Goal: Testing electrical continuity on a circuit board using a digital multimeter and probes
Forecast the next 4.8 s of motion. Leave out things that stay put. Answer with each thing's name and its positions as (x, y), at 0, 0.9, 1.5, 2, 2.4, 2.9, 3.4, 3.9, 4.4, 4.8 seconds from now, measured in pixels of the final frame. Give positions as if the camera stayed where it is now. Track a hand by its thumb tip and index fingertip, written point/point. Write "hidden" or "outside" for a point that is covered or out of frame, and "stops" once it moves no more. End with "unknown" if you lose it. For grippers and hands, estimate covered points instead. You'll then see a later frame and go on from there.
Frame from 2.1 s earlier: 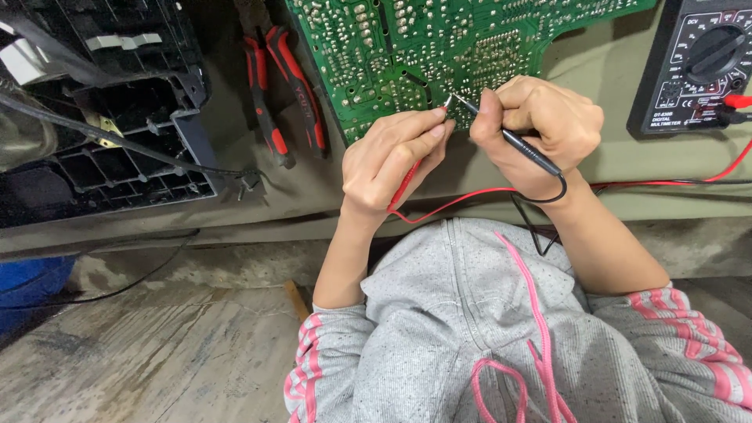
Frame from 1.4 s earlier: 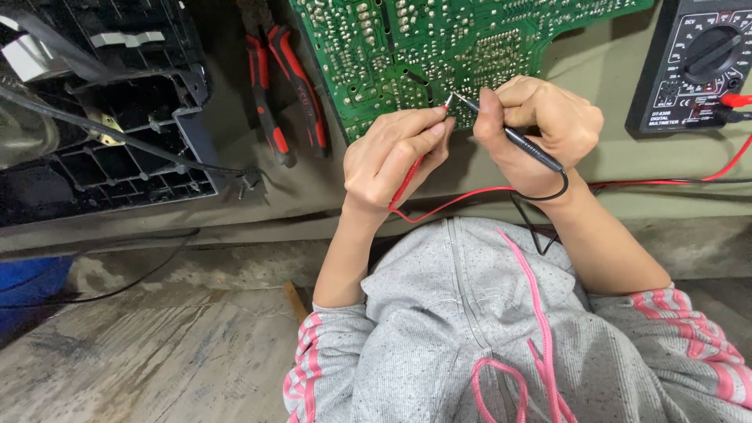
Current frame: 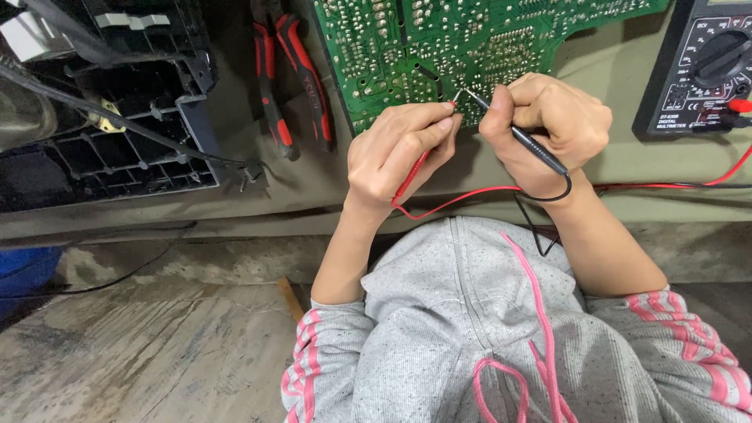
red multimeter probe: (423, 156) (420, 156) (419, 155) (408, 169) (400, 193) (292, 197) (284, 177) (290, 172) stops
black multimeter probe: (523, 136) (521, 137) (521, 136) (515, 138) (513, 139) (497, 141) (423, 150) (408, 153) stops
left hand: (459, 120)/(448, 124) (455, 118)/(445, 124) (454, 119)/(442, 125) (442, 129)/(430, 131) (425, 161)/(421, 144) (332, 185)/(293, 183) (309, 156)/(297, 161) (316, 149)/(300, 157) (318, 147)/(302, 156) (321, 143)/(304, 156)
right hand: (498, 83)/(526, 133) (497, 84)/(525, 133) (497, 84)/(525, 133) (492, 85)/(520, 136) (490, 90)/(519, 133) (469, 90)/(502, 132) (390, 109)/(426, 142) (374, 117)/(411, 148) stops

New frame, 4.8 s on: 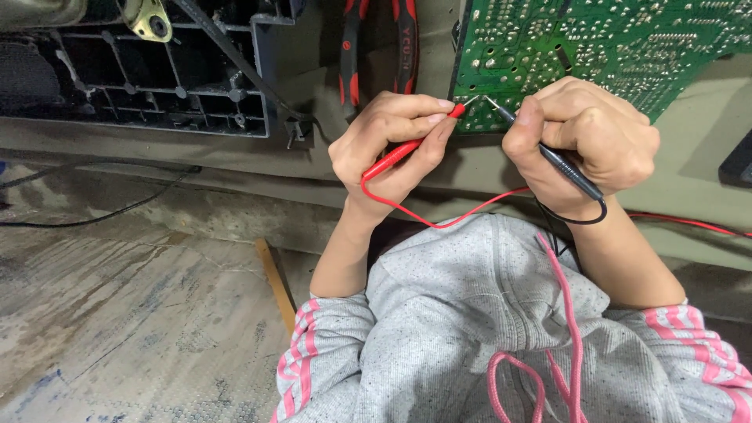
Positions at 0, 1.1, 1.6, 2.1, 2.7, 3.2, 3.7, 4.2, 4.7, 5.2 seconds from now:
red multimeter probe: (412, 145) (427, 143) (437, 155) (433, 163) (431, 162) (427, 158) (411, 152) (408, 152) (411, 151) (416, 148)
black multimeter probe: (549, 153) (563, 159) (565, 165) (556, 163) (557, 165) (556, 166) (542, 166) (542, 167) (542, 170) (550, 177)
left hand: (454, 118)/(432, 130) (462, 114)/(440, 134) (480, 125)/(463, 137) (477, 131)/(463, 138) (471, 131)/(455, 142) (464, 125)/(448, 142) (444, 121)/(430, 139) (441, 119)/(426, 138) (442, 117)/(425, 141) (453, 119)/(436, 134)
right hand: (525, 97)/(553, 146) (540, 100)/(577, 154) (544, 105)/(564, 164) (535, 101)/(554, 164) (537, 107)/(561, 161) (537, 112)/(566, 163) (521, 114)/(547, 159) (519, 116)/(548, 161) (520, 116)/(548, 164) (524, 123)/(549, 170)

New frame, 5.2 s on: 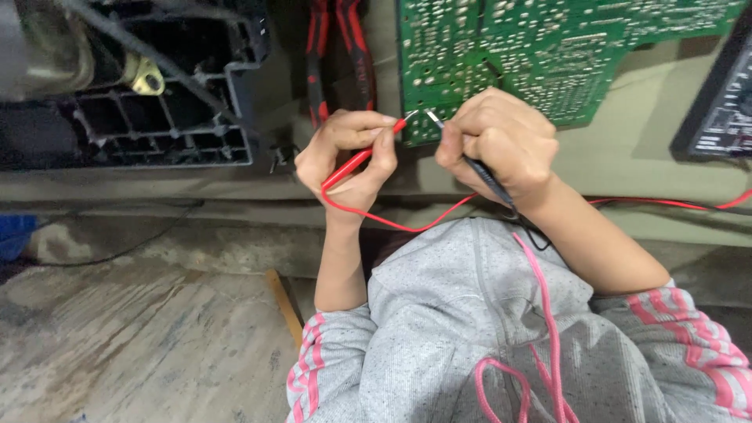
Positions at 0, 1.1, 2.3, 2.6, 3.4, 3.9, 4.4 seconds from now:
red multimeter probe: (364, 154) (363, 154) (365, 127) (363, 127) (356, 146) (374, 151) (387, 149)
black multimeter probe: (475, 163) (483, 169) (513, 138) (518, 145) (515, 175) (534, 161) (534, 149)
left hand: (391, 126)/(380, 140) (389, 130)/(381, 141) (399, 111)/(381, 110) (396, 111)/(381, 113) (385, 125)/(368, 132) (407, 140)/(389, 137) (421, 142)/(410, 136)
right hand: (442, 121)/(475, 159) (439, 141)/(473, 166) (497, 83)/(520, 128) (499, 94)/(525, 135) (495, 134)/(514, 165) (515, 119)/(534, 153) (518, 114)/(538, 142)

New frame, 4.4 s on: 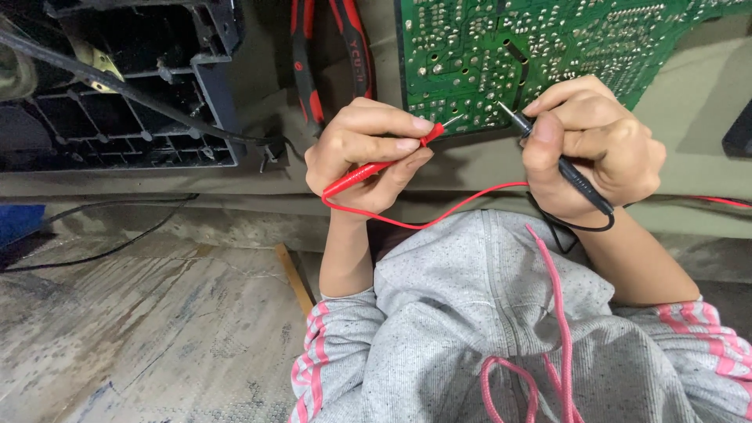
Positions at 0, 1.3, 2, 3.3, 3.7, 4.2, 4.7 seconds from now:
red multimeter probe: (384, 161) (389, 192) (492, 28) (516, 94) (510, 75) (514, 77) (528, 72)
black multimeter probe: (563, 163) (665, 196) outside outside outside (716, 39) (717, 37)
green circuit board: (562, 34) (562, 34) outside outside stops
left hand: (425, 152)/(412, 147) (432, 172)/(418, 175) outside (567, 69)/(573, 34) (565, 50)/(564, 20) (569, 53)/(570, 20) (577, 55)/(581, 8)
right hand: (547, 120)/(568, 152) (734, 144)/(640, 176) outside outside outside outside/(718, 36) outside/(718, 33)

